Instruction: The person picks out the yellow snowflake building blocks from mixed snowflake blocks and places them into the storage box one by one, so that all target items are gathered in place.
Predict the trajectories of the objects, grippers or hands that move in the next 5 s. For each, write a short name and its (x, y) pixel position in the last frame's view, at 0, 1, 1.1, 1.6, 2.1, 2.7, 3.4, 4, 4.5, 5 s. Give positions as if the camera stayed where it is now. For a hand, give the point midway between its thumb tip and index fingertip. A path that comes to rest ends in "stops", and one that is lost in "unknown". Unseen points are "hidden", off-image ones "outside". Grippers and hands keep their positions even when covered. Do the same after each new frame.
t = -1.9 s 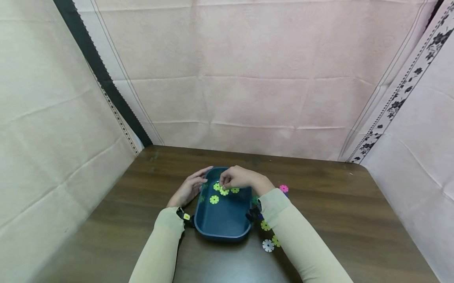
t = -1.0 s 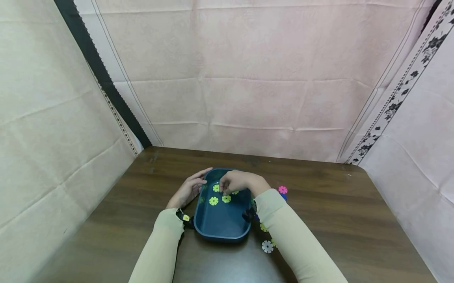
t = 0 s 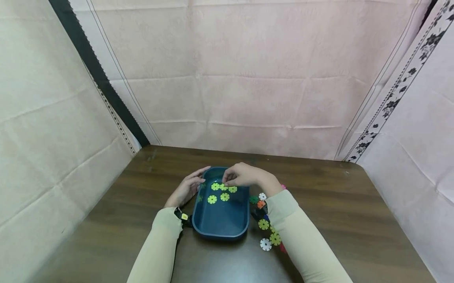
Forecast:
yellow snowflake block: hidden (293, 227) (293, 227) (293, 227) (293, 226) (294, 222) (297, 212) (286, 203) (260, 190) (236, 189)
right hand: (222, 185) (259, 184) (265, 186) (289, 210) (291, 226) (291, 226) (297, 210) (286, 202) (260, 189) (233, 187)

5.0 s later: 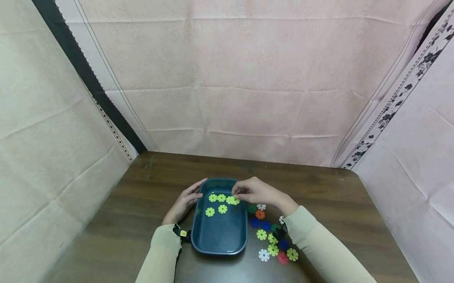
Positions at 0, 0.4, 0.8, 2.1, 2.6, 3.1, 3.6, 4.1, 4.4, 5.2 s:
right hand: (233, 197) (230, 203) (229, 204) (227, 203) (239, 200) (259, 221) (260, 237) (259, 236) (259, 235) (261, 230)

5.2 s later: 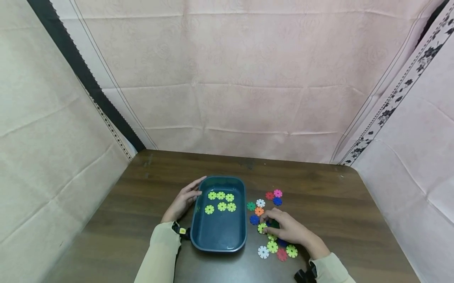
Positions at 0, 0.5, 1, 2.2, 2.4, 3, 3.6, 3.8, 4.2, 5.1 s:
yellow snowflake block: (262, 228) (262, 226) (261, 223) (219, 223) (214, 225) (209, 220) stops
right hand: (260, 228) (260, 224) (260, 222) (216, 221) (210, 222) (208, 218) (207, 217) (207, 216) (213, 212) (253, 216)

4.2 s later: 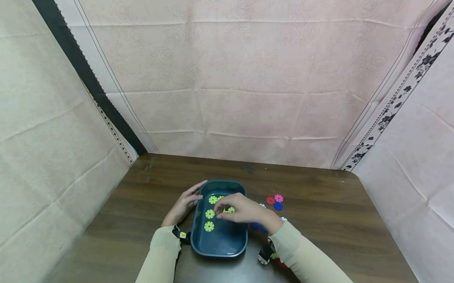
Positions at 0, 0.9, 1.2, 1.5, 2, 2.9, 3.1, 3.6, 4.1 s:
yellow snowflake block: (273, 252) (273, 252) (273, 252) (273, 250) (272, 247) (271, 245) (271, 244) (272, 241) (271, 233)
right hand: (214, 215) (254, 219) (268, 232) (269, 241) (269, 241) (269, 246) (269, 245) (269, 241) (271, 231)

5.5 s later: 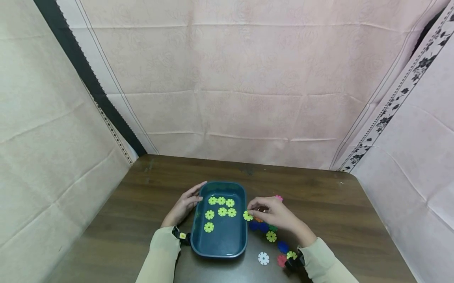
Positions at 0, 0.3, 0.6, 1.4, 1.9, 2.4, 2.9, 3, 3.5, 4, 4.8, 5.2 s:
yellow snowflake block: (248, 215) (234, 215) (225, 221) (221, 226) stops
right hand: (247, 212) (233, 214) (222, 218) (216, 221) (215, 220) (215, 218) (224, 214) (229, 211) (267, 213) (275, 237) (273, 239) (271, 238)

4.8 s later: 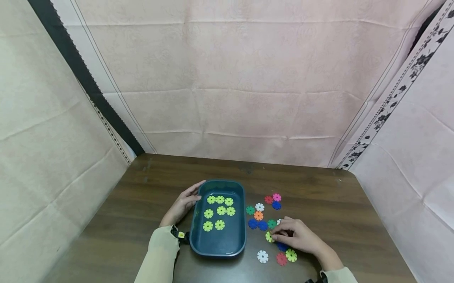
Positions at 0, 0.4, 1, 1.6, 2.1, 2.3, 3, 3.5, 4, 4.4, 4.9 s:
yellow snowflake block: (270, 237) (270, 237) (271, 237) (272, 233) (272, 232) (272, 231) (270, 229) (264, 224) (248, 213) (232, 219) (231, 223)
right hand: (271, 237) (270, 237) (271, 238) (273, 232) (273, 231) (273, 229) (272, 227) (265, 222) (247, 211) (229, 216) (225, 221)

